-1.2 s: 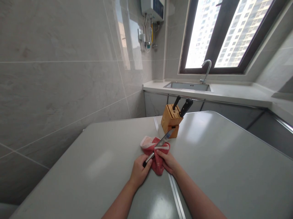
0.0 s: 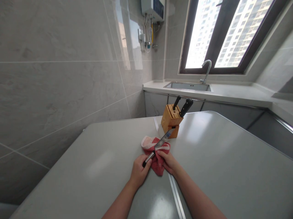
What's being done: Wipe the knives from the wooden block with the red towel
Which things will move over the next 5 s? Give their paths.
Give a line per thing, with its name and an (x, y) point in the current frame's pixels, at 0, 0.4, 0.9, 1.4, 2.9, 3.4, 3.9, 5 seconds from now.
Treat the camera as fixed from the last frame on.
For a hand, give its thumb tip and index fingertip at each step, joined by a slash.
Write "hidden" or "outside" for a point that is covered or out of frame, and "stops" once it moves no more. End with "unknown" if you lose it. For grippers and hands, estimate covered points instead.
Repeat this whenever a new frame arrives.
black-handled kitchen knife: (158, 146) (158, 146) (158, 146) (156, 145) (152, 142) (159, 147) (161, 147) (154, 144)

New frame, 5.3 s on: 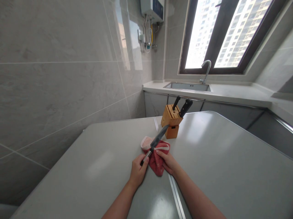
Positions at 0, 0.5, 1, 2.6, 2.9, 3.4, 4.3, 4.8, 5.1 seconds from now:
black-handled kitchen knife: (154, 144) (156, 145) (161, 147) (158, 145) (160, 145) (164, 147) (163, 147) (161, 146) (161, 145)
left hand: (148, 157)/(148, 163) (149, 158)/(151, 161) (153, 161)/(153, 165) (151, 159)/(152, 158) (153, 160)/(154, 158) (153, 161)/(153, 159) (152, 159)/(152, 160) (150, 159)/(151, 159) (150, 158)/(150, 158)
right hand: (157, 151)/(156, 148) (157, 150)/(156, 147) (157, 150)/(156, 148) (156, 154)/(156, 151) stops

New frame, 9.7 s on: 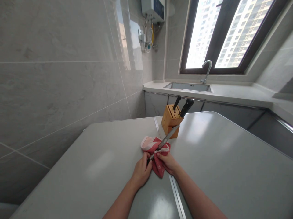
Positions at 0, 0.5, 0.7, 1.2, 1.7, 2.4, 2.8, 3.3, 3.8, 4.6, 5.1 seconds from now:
right hand: (157, 154)/(156, 149) (158, 152)/(157, 147) (158, 152)/(157, 148) (152, 160)/(152, 151) (154, 153)/(153, 149) (153, 157)/(153, 150) (153, 156)/(152, 150) (156, 150)/(154, 149) (156, 151)/(155, 148) (158, 149)/(156, 147) (158, 149)/(156, 147)

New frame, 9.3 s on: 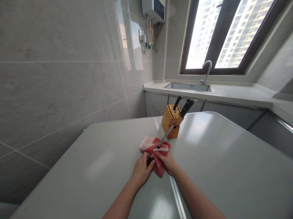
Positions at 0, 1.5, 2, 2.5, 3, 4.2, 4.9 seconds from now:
left hand: (154, 160)/(152, 159) (152, 158)/(152, 164) (151, 157)/(151, 165) (150, 156)/(152, 162) (153, 159)/(150, 161) (152, 158)/(153, 162) (150, 156)/(150, 165)

